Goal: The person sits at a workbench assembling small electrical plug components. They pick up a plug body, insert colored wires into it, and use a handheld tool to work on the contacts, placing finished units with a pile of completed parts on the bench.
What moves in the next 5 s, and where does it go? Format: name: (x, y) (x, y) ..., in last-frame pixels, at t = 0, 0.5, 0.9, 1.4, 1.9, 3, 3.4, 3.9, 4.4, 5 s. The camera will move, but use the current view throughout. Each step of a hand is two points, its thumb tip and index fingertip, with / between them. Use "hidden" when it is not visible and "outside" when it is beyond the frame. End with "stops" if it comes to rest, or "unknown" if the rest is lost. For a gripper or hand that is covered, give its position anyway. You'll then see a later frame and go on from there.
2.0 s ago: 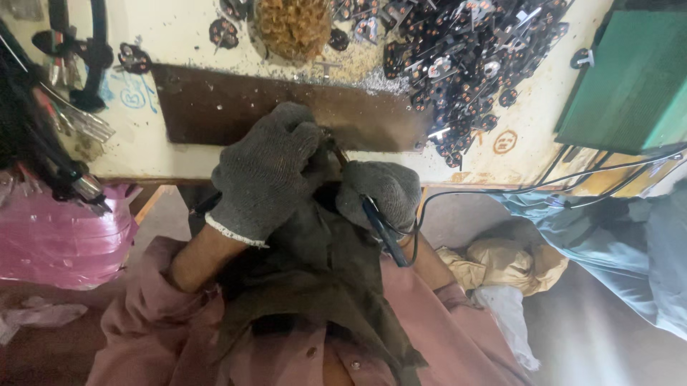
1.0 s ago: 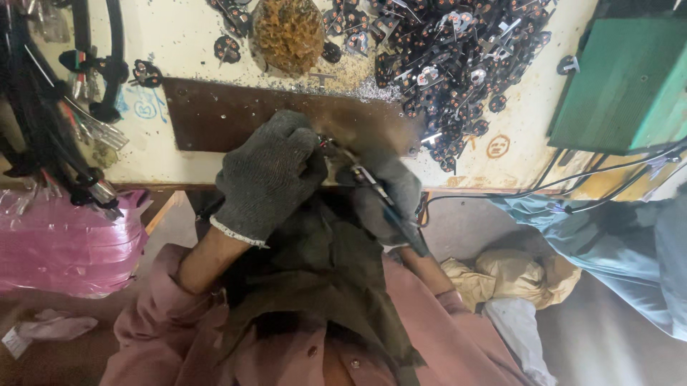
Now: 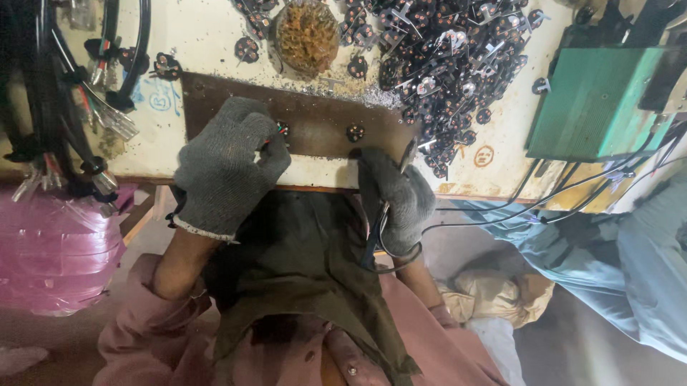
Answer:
blue-handled soldering iron: (386, 204) (344, 196) (388, 196) (361, 182) (406, 173) (376, 200) (381, 197) (381, 204) (390, 195) (375, 179)
black cable with colored wires and plug: (268, 137) (269, 139) (306, 144) (331, 140) hidden hidden hidden hidden hidden hidden
black cable with colored wires: (143, 51) (143, 51) (143, 51) (143, 51) (143, 51) (318, 194) (317, 181) (317, 191) (323, 190) (286, 85)
left hand: (272, 139)/(269, 140) (272, 138)/(270, 140) (304, 151)/(303, 149) (319, 177)/(315, 154) (515, 59)/(500, 10) (314, 209)/(314, 195) (303, 199)/(303, 185) (302, 203)/(304, 187) (313, 200)/(314, 188) (316, 76)/(294, 75)
right hand: (365, 167)/(368, 150) (344, 166)/(341, 145) (388, 189)/(395, 171) (374, 141)/(374, 114) (379, 156)/(392, 135) (359, 184)/(366, 176) (338, 184)/(351, 166) (330, 190)/(348, 170) (347, 188)/(368, 161) (338, 151)/(360, 130)

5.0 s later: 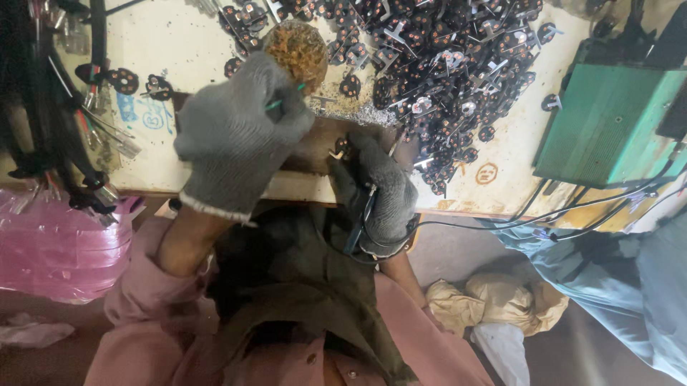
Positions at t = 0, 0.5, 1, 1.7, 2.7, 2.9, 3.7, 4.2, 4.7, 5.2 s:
blue-handled soldering iron: (371, 193) (365, 200) (375, 215) (376, 214) (375, 209) (373, 212) (381, 196) (356, 192) (360, 204) (379, 199)
black cable with colored wires: (276, 104) (304, 164) (314, 163) (321, 161) (316, 162) (317, 161) (308, 169) (318, 173) (303, 174) (309, 179)
round black plug insert: (342, 147) (319, 153) (322, 155) (323, 153) (321, 153) (319, 154) (316, 161) (327, 160) (308, 156) (305, 150)
left hand: (309, 93)/(286, 93) (303, 168)/(295, 161) (311, 176)/(305, 169) (321, 168)/(310, 168) (320, 166)/(316, 160) (319, 171)/(312, 165) (310, 173)/(306, 167) (320, 191)/(316, 167) (297, 165)/(298, 162) (304, 188)/(306, 180)
right hand: (335, 163)/(357, 143) (368, 165)/(360, 149) (350, 198)/(354, 183) (347, 194)/(351, 178) (346, 194)/(351, 180) (346, 195)/(351, 180) (371, 205)/(364, 205) (344, 170)/(352, 144) (328, 190)/(340, 162) (323, 189)/(323, 182)

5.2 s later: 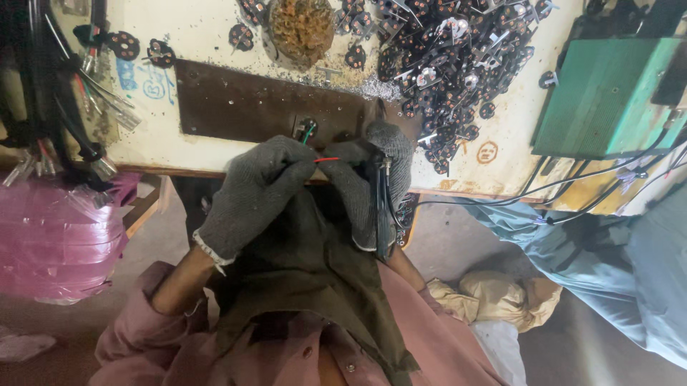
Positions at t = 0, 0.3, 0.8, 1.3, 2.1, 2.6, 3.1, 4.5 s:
blue-handled soldering iron: (381, 180) (382, 183) (380, 182) (387, 184) (393, 187) (356, 182) (361, 181) (371, 208)
black cable with colored wires: (311, 159) (309, 151) (317, 155) (322, 159) (303, 29) (322, 178) (320, 147) (320, 147)
round black plug insert: (308, 128) (302, 118) (316, 127) (316, 126) outside (321, 143) (322, 137) (326, 138)
left hand: (308, 166)/(309, 158) (303, 161)/(300, 156) (312, 162)/(309, 157) (314, 168)/(314, 158) (313, 19)/(303, 11) (308, 179)/(309, 167) (313, 161)/(311, 148) (318, 155)/(319, 141)
right hand: (325, 171)/(325, 164) (334, 166)/(355, 142) (335, 165)/(340, 153) (333, 164)/(340, 161) (357, 164)/(361, 141) (332, 163)/(341, 142) (332, 162)/(349, 135) (340, 193)/(350, 176)

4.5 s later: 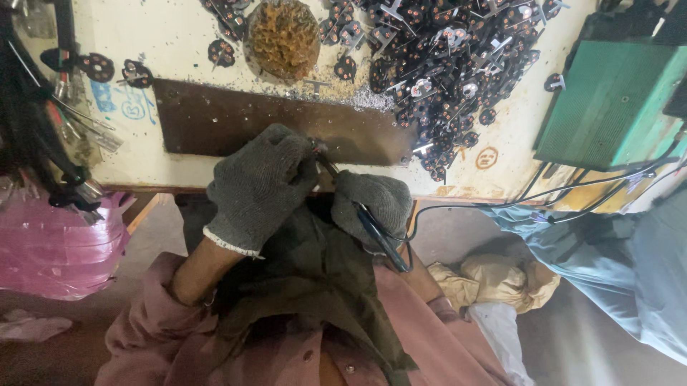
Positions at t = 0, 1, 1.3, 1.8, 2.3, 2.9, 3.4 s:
blue-handled soldering iron: (365, 217) (363, 213) (367, 210) (367, 210) (395, 186) (364, 178) (376, 170)
black cable with colored wires: (311, 155) (314, 151) (315, 151) (314, 152) (264, 140) stops
round black plug insert: (318, 147) (318, 143) (318, 143) (317, 144) (274, 131) stops
round black plug insert: (345, 68) (345, 68) (345, 68) (345, 68) (345, 68) (342, 119) (339, 140)
left hand: (310, 164)/(310, 150) (313, 161)/(306, 151) (312, 159)/(307, 150) (312, 159)/(306, 151) (262, 136)/(260, 143) (264, 140)/(261, 143) (265, 142)/(262, 143)
right hand: (334, 201)/(343, 185) (335, 194)/(345, 182) (339, 189)/(347, 182) (336, 199)/(347, 176) (376, 149)/(389, 137) (343, 163)/(344, 137) (361, 154)/(357, 124)

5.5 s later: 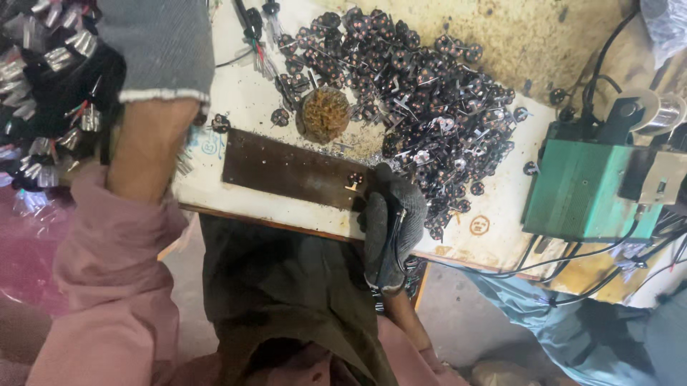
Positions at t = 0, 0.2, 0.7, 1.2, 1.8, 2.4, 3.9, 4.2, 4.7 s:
blue-handled soldering iron: (396, 231) (395, 230) (428, 277) (380, 244) (375, 247) (358, 252) (385, 230) (365, 230) (380, 253)
round black plug insert: (355, 180) (355, 180) (355, 180) (355, 180) (355, 180) (355, 180) (355, 180) (336, 188) (336, 190)
black cable with colored wires: hidden (199, 65) (316, 216) (327, 225) (326, 227) (314, 218) (309, 177) (322, 202) (329, 200)
left hand: (187, 3)/outside (234, 128)/(234, 97) (304, 230)/(303, 227) (309, 238)/(313, 225) (311, 238)/(307, 229) (306, 232)/(309, 226) (308, 179)/(299, 174) (318, 208)/(316, 198) (323, 206)/(318, 199)
right hand: (380, 195)/(389, 181) (374, 210)/(368, 188) (379, 227)/(395, 224) (340, 228)/(348, 221) (332, 234)/(338, 226) (347, 237)/(346, 217) (358, 202)/(377, 177) (341, 210)/(357, 193) (359, 240)/(364, 225)

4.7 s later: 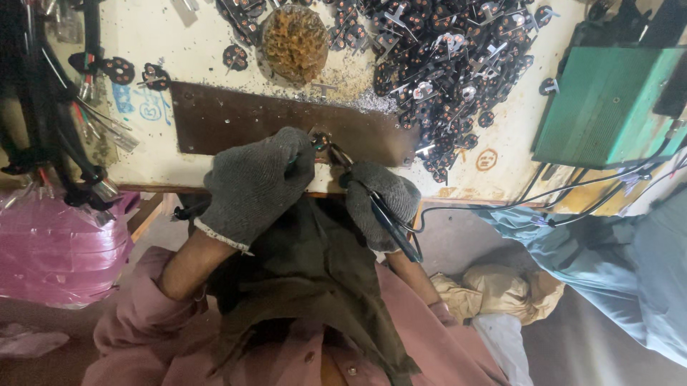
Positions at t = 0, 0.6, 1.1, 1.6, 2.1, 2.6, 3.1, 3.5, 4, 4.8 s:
blue-handled soldering iron: (377, 200) (379, 200) (392, 189) (380, 200) (375, 203) (375, 199) (367, 206) (375, 199) (380, 200) (385, 189)
left hand: (307, 158)/(299, 150) (312, 157)/(305, 150) (313, 154)/(301, 157) (314, 158)/(308, 149) (321, 153)/(312, 154) (321, 155)/(312, 153) (324, 158)/(314, 154) (322, 156)/(314, 152) (320, 161)/(314, 152) (302, 168)/(301, 158)
right hand: (352, 189)/(355, 172) (352, 184)/(357, 167) (384, 166)/(378, 153) (353, 182)/(355, 171) (350, 187)/(355, 173) (348, 182)/(353, 166) (341, 191)/(347, 171) (347, 184)/(353, 170) (349, 187)/(351, 172) (356, 207)/(366, 201)

